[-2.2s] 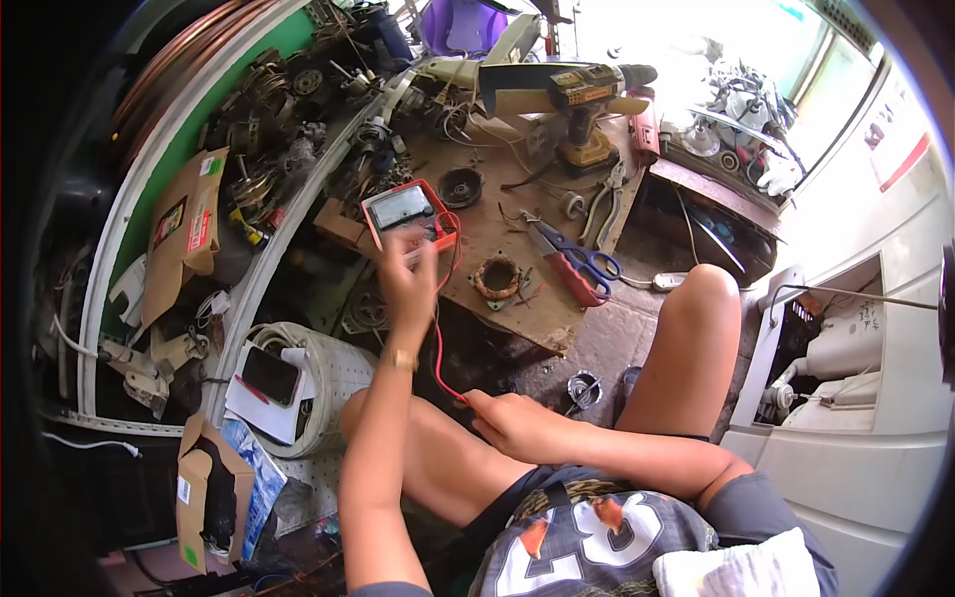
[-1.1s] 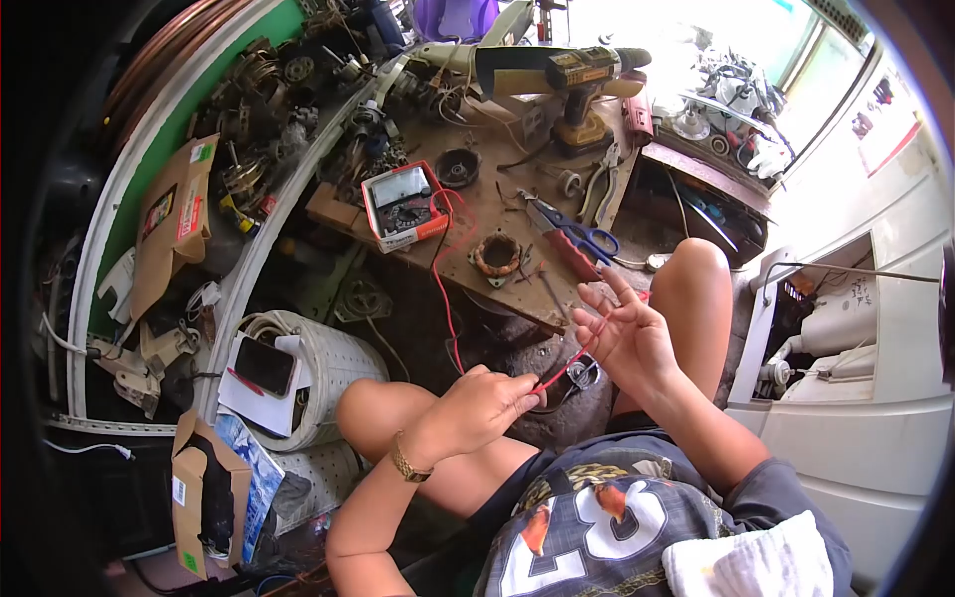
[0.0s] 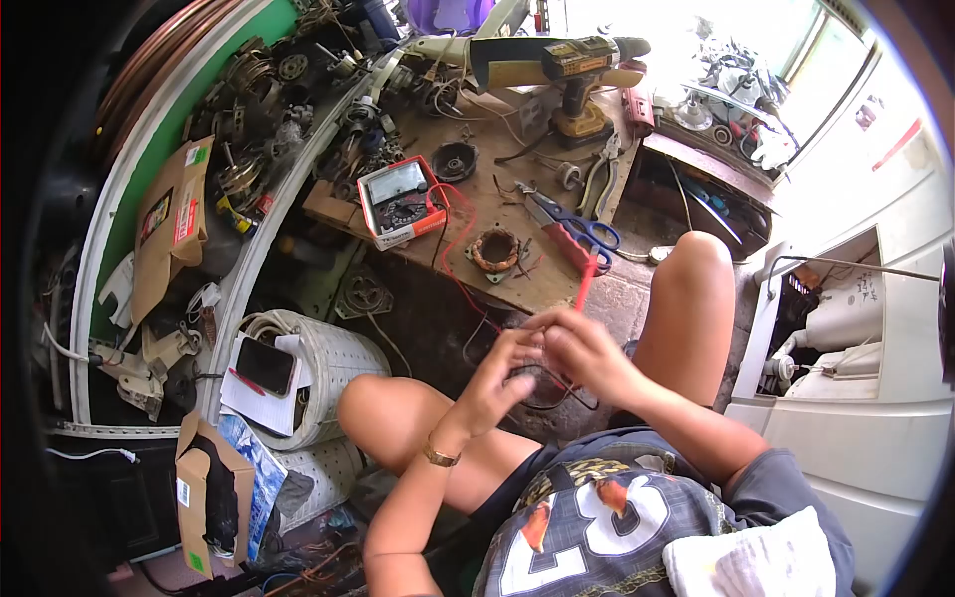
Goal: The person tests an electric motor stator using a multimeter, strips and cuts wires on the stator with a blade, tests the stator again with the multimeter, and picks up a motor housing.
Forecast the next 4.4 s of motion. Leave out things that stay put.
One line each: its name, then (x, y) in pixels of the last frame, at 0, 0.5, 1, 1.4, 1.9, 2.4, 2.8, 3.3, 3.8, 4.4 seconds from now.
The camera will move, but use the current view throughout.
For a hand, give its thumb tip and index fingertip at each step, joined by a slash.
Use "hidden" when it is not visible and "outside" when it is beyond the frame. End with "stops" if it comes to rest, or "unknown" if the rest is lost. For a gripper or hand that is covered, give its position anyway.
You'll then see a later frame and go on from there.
red test probe with lead: (585, 284) (531, 304) (510, 348) (521, 335) (535, 312) (547, 290) (557, 273) (547, 264) (543, 264) (537, 265)
black test probe with lead: hidden hidden hidden hidden (514, 319) (535, 310) (536, 297) (514, 267) stops
left hand: (535, 373)/(541, 338) (499, 346)/(505, 319) (476, 325)/(492, 308) (513, 320)/(516, 313) (512, 321)/(505, 318) (538, 323)/(526, 316) (539, 302)/(528, 299) (505, 275)/(495, 257) (502, 272)/(499, 259) (497, 267)/(498, 264)
right hand: (550, 332)/(534, 324) (515, 372)/(513, 342) (536, 394)/(536, 389) (521, 343)/(525, 319) (521, 319)/(511, 311) (537, 296)/(536, 298) (538, 278)/(535, 279) (528, 275)/(525, 260) (520, 275)/(513, 261) (516, 271)/(514, 259)

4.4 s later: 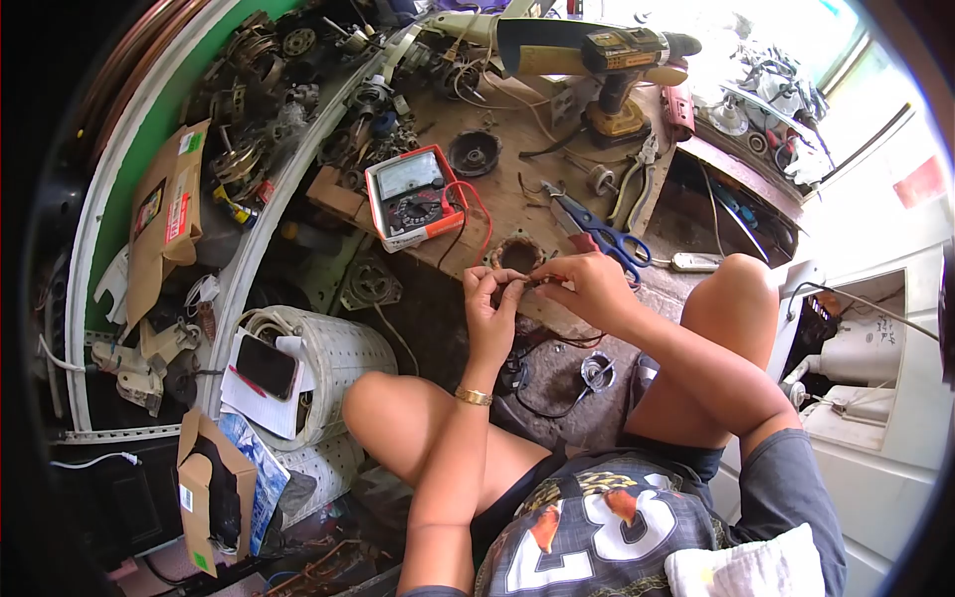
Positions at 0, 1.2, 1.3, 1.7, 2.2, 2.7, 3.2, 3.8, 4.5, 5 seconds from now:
black test probe with lead: (531, 282) (545, 309) (545, 309) (541, 308) (540, 305) (548, 309) stops
right hand: (541, 290)/(539, 276) (560, 296)/(551, 281) (557, 295)/(548, 280) (550, 293)/(545, 281) (552, 293)/(545, 278) (552, 270)/(555, 249) (538, 253)/(544, 247) (563, 262)/(562, 250) (536, 247)/(542, 242) (550, 252)/(562, 240)

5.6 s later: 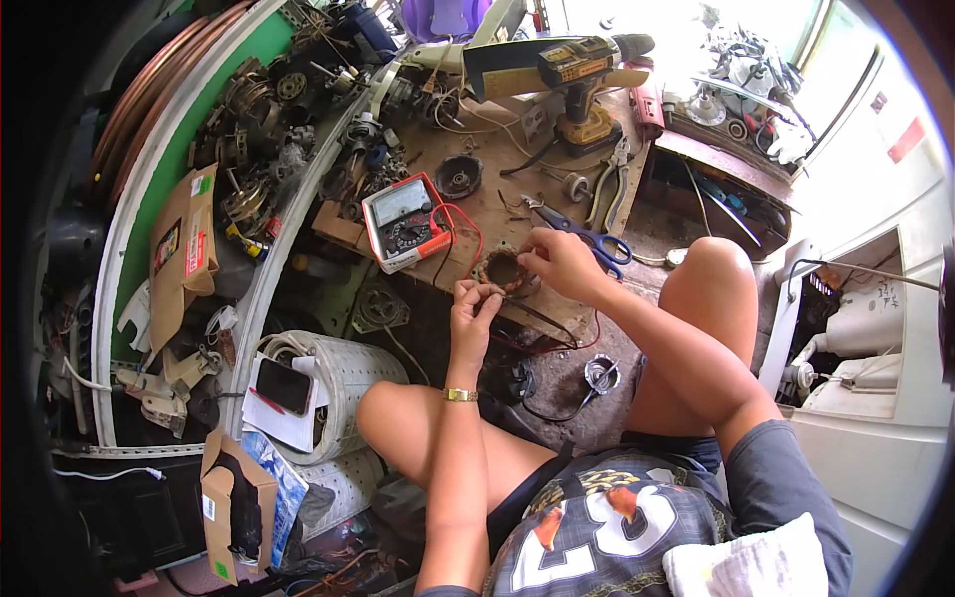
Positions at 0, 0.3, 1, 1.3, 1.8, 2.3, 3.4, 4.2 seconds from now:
red test probe with lead: hidden hidden (565, 276) (563, 305) (560, 302) (588, 315) (581, 308) (580, 349)
black test probe with lead: (534, 312) (532, 312) (552, 278) (549, 321) (551, 318) (563, 333) (557, 320) (563, 339)
left hand: (501, 295)/(503, 295) (500, 295)/(502, 294) (479, 294)/(467, 277) (494, 346)/(494, 341) (714, 592)/(679, 590) (478, 278)/(474, 269) (518, 269)/(507, 270) (524, 342)/(518, 341)
right hand: (521, 258)/(531, 252) (528, 300)/(540, 290) (548, 285)/(557, 283) (541, 324)/(549, 313) (541, 311)/(555, 311) (555, 324)/(558, 313) (549, 310)/(555, 305) (559, 309)/(565, 309)

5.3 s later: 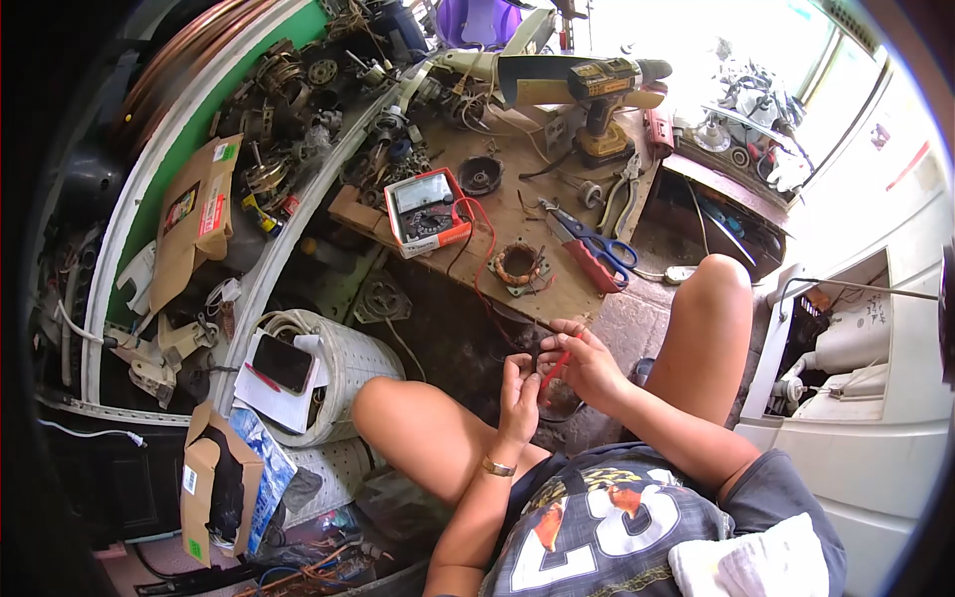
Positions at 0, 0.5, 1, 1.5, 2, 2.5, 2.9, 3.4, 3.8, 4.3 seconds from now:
red test probe with lead: (557, 369) (589, 337) (603, 311) (557, 292) (573, 290) (568, 287) (566, 279) (569, 287) (568, 272) (570, 279)
black test probe with lead: (543, 376) (582, 336) (597, 300) (547, 284) (568, 286) (561, 282) stops
left hand: (534, 373)/(535, 362) (540, 346)/(537, 339) (529, 292)/(524, 276) (528, 301)/(522, 285) (524, 312)/(515, 296) (534, 313)/(526, 296) (539, 317)/(531, 294) (526, 308)/(514, 299) (518, 290)/(504, 297) (537, 300)/(534, 282)
right hand: (560, 338)/(552, 324) (584, 316)/(571, 320) (583, 307)/(574, 303) (539, 300)/(542, 294) (553, 294)/(557, 280) (546, 293)/(547, 286) (542, 282)/(545, 272) (548, 293)/(551, 289) (547, 279)/(550, 276) (554, 291)/(544, 275)

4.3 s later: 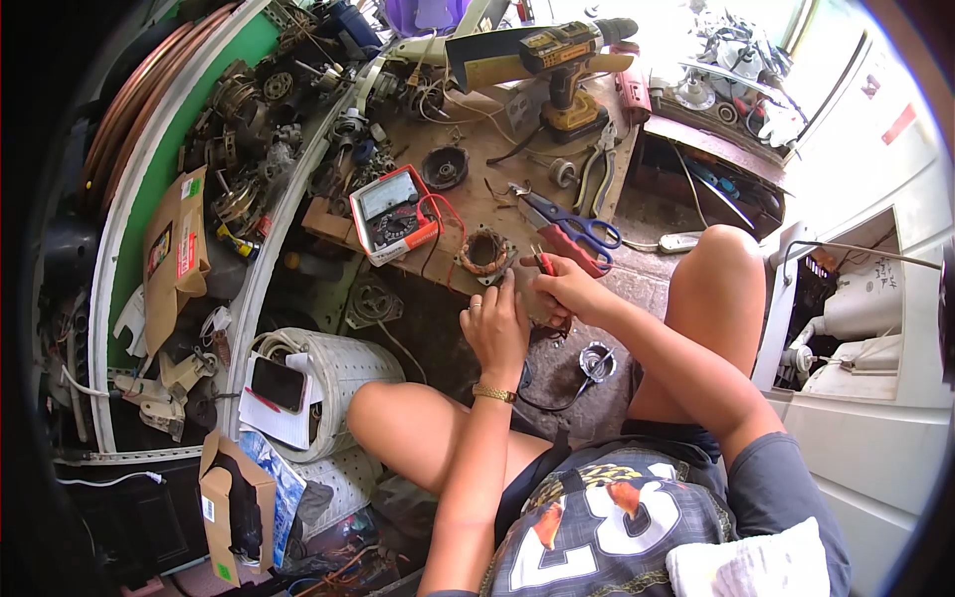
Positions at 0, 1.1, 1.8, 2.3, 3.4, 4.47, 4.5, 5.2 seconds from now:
red test probe with lead: (548, 269) (516, 278) (534, 237) (535, 249) (539, 236) (524, 234) (523, 235) (530, 248)
black test probe with lead: (540, 266) hidden (549, 218) (546, 222) (540, 219) hidden hidden hidden
left hand: (514, 294)/(509, 275) (497, 296)/(489, 287) (496, 246)/(485, 239) (471, 255)/(467, 251) (481, 246)/(472, 246) (481, 247)/(477, 244) (481, 246)/(476, 244) (472, 237)/(456, 249)
right hand: (530, 284)/(519, 266) (526, 280)/(524, 272) (530, 251)/(531, 244) (537, 260)/(539, 253) (535, 245)/(545, 240) (510, 242)/(520, 238) (510, 244)/(521, 241) (514, 265)/(523, 261)

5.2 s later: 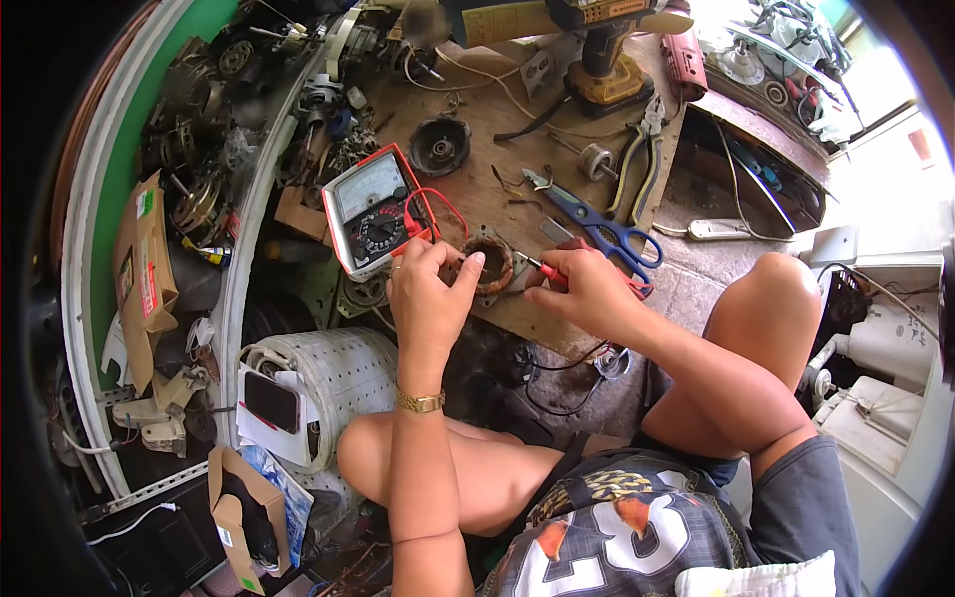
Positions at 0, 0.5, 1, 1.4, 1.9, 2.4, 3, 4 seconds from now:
red test probe with lead: (552, 273) (550, 278) (551, 280) (555, 261) (552, 240) (569, 229) (593, 340) (551, 400)
black test probe with lead: hidden hidden hidden hidden hidden (560, 219) (584, 329) (543, 380)
left hand: (477, 257)/(456, 269) (479, 259)/(469, 267) (500, 249)/(492, 255) (503, 250)/(494, 255) (502, 249)/(491, 252) (423, 254)/(422, 243) (462, 305)/(457, 310) (523, 401)/(529, 367)
right hand: (532, 298)/(542, 288) (532, 304)/(544, 292) (537, 303)/(548, 291) (539, 277)/(552, 263) (529, 251)/(544, 247) (546, 239)/(553, 217) (564, 298)/(571, 331) (545, 382)/(524, 379)

